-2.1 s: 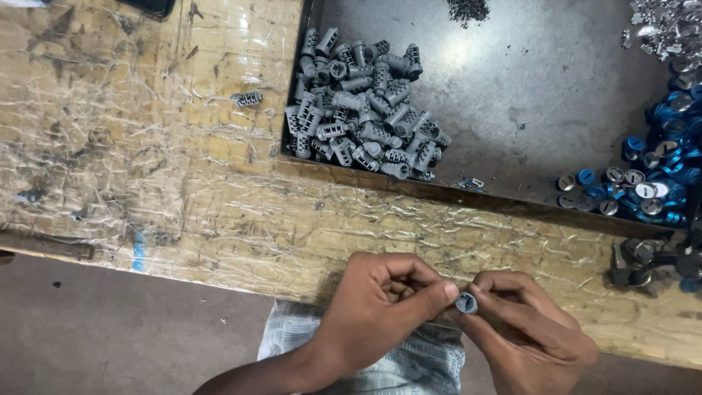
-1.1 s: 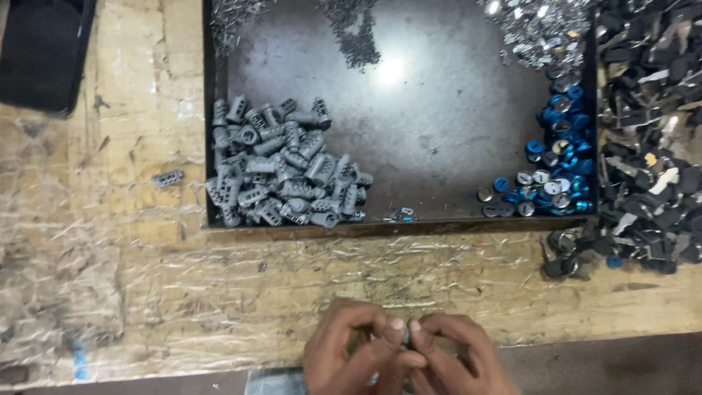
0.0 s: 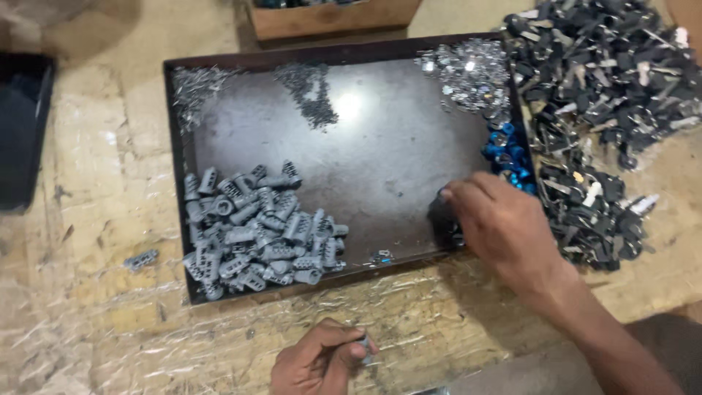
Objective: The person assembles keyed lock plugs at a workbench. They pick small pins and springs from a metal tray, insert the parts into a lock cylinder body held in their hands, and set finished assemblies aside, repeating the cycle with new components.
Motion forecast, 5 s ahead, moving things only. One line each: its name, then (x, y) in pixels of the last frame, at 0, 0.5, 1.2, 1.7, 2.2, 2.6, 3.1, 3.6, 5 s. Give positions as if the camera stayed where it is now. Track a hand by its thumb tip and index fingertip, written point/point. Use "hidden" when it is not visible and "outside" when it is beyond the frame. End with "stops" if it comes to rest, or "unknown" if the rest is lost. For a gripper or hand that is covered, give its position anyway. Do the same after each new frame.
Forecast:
grey lock plug: (365, 347) outside (365, 368) (377, 355) (363, 377) (358, 376) (388, 323) (380, 327) (361, 323)
blue metal cap: (445, 194) outside (365, 364) (376, 351) (363, 371) (361, 373) (374, 350) (388, 326) (374, 322)
pair of black-headed keys: hidden hidden (530, 310) (493, 301) (420, 371) (389, 360) (423, 309) (404, 314) (390, 314)
left hand: (361, 336)/(361, 331) outside/(358, 391) (364, 363)/(360, 351) (370, 350)/(368, 342) (359, 375)/(361, 363) (344, 354)/(350, 345) (391, 342)/(417, 321) (374, 334)/(370, 324) (357, 325)/(351, 311)
right hand: (452, 202)/(449, 195) outside (475, 327)/(493, 295) (489, 307)/(486, 288) (382, 386)/(399, 376) (379, 356)/(391, 369) (496, 241)/(488, 242) (445, 110)/(449, 101) (400, 160)/(397, 146)

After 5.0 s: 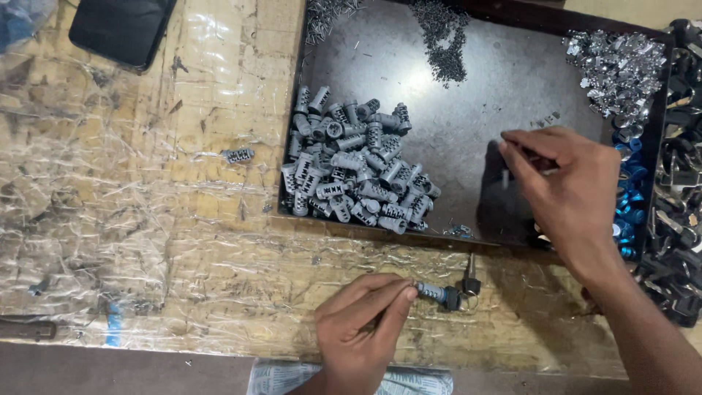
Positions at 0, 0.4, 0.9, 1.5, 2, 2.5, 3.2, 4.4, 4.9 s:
left hand: (408, 292)/(407, 276) (386, 296)/(393, 295) (413, 305)/(419, 308) (434, 327)/(434, 326) (439, 344)/(432, 341) (418, 288)/(411, 293) (406, 297)/(410, 305) (418, 330)/(427, 331) (398, 307)/(405, 316)
right hand: (506, 144)/(507, 129) (514, 131)/(516, 123) (467, 332)/(461, 323) (463, 318)/(446, 311) (457, 329)/(459, 321) (449, 76)/(417, 65) (457, 280)/(458, 266) (432, 347)/(434, 319) (467, 205)/(473, 175)

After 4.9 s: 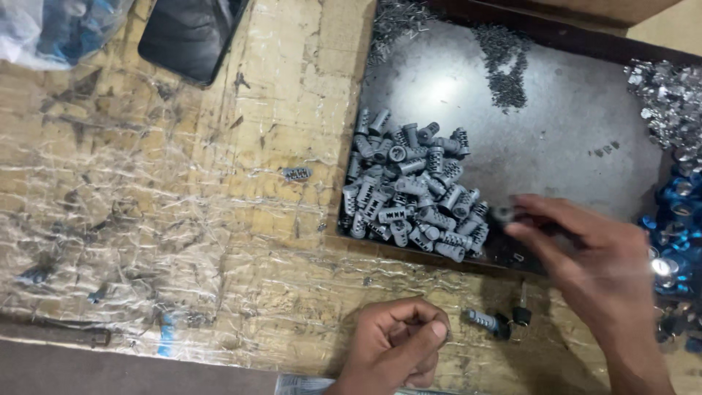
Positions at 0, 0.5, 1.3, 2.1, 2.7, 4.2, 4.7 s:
grey lock plug: (480, 319) (480, 319) (480, 319) (480, 319) (480, 319) (480, 319) (471, 307)
grey lock plug: (502, 214) (497, 354) (493, 379) (452, 321) (458, 329) hidden (426, 340)
blue metal cap: (493, 324) (493, 324) (493, 324) (493, 324) (493, 324) (493, 324) (481, 312)
left hand: (438, 328)/(444, 337) (470, 341)/(481, 355) (488, 377)/(477, 376) (447, 322)/(449, 319) (456, 331)/(450, 323) outside/(487, 392) (435, 346)/(430, 332)
right hand: (510, 227)/(518, 197) (508, 359)/(504, 331) (493, 388)/(500, 359) (681, 266)/(685, 261) (677, 230)/(685, 220) (443, 362)/(446, 343) (510, 341)/(489, 296)

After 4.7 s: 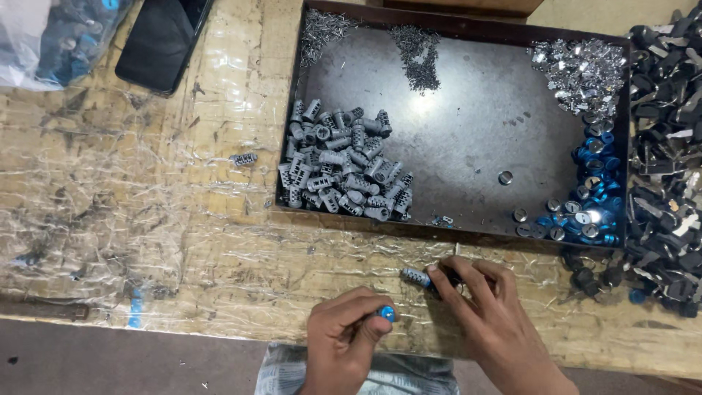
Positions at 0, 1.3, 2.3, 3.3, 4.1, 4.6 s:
grey lock plug: (416, 276) (426, 317) (457, 248) stops
grey lock plug: (383, 316) (402, 330) (425, 290) (414, 273) stops
blue metal cap: (426, 281) (428, 316) (456, 254) stops
blue metal cap: (387, 314) (406, 329) (435, 290) (425, 275) stops
pair of black-headed keys: (448, 281) (436, 323) (455, 286) (444, 271) stops
left hand: (390, 320)/(390, 311) (409, 330)/(407, 321) (416, 302)/(417, 295) (409, 287)/(406, 288) (432, 318)/(431, 313) (425, 320)/(420, 318)
right hand: (469, 317)/(435, 268) (438, 337)/(449, 333) (515, 150)/(519, 146) (494, 135)/(479, 121) (467, 331)/(459, 336) (456, 329)/(453, 315)

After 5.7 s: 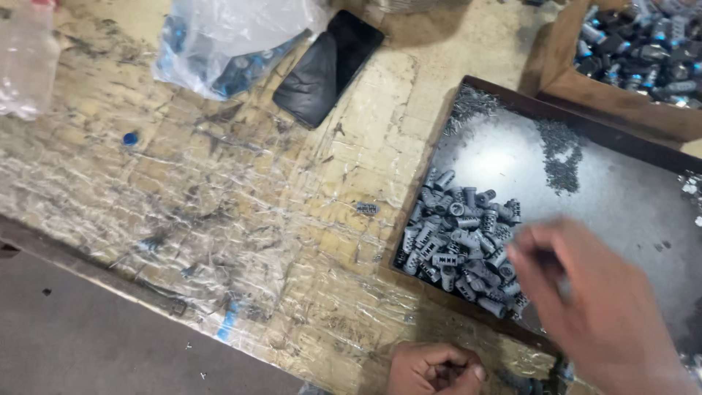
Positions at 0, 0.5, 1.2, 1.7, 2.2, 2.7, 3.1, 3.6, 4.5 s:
grey lock plug: hidden hidden hidden hidden (572, 248) outside outside outside outside
left hand: (481, 370)/(481, 370) (487, 375)/(497, 383) (483, 380)/(489, 379) outside (483, 387)/(486, 392) outside outside outside outside
right hand: (525, 264)/(535, 253) (476, 369)/(485, 380) (476, 365)/(480, 350) (553, 375)/(552, 366) (561, 260)/(563, 225) outside outside outside outside

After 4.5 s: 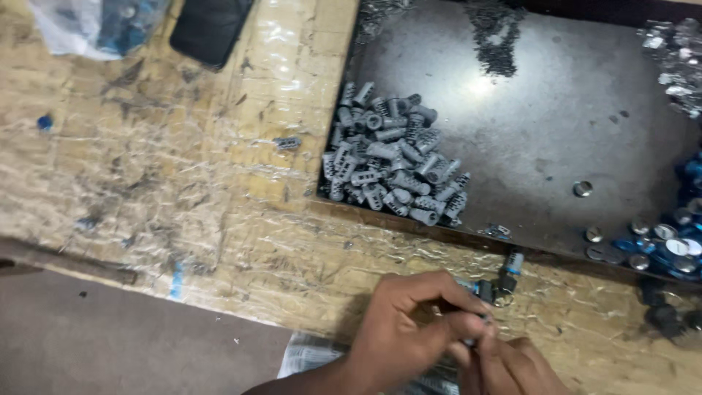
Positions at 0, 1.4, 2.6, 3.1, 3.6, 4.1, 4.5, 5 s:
grey lock plug: (514, 263) (514, 263) (440, 249) hidden hidden hidden hidden hidden
grey lock plug: (467, 285) (467, 285) (450, 279) hidden hidden hidden hidden hidden
grey lock plug: (472, 338) (482, 350) (377, 295) (386, 304) (382, 294) (461, 335) (447, 332) (452, 299)
blue metal cap: (513, 271) (513, 271) (461, 257) hidden hidden hidden hidden hidden
blue metal cap: (582, 189) (487, 349) (396, 296) (398, 301) (403, 298) (480, 349) (461, 341) hidden
pair of black-headed keys: (497, 289) (497, 289) (483, 285) hidden hidden hidden hidden hidden
pair of black-headed keys: hidden hidden hidden (683, 334) (658, 338) (512, 360) (461, 338) (484, 292)
left hand: (479, 318)/(486, 313) (474, 347)/(474, 338) (387, 293)/(388, 283) (392, 304)/(392, 292) (388, 296)/(386, 284) (468, 339)/(470, 330) (427, 326)/(449, 316) (453, 332)/(483, 303)
right hand: (477, 343)/(492, 319) (495, 358)/(500, 340) (490, 259)/(463, 259) outside (654, 366)/(665, 351) (525, 357)/(535, 346) (471, 353)/(472, 335) (642, 148)/(649, 135)

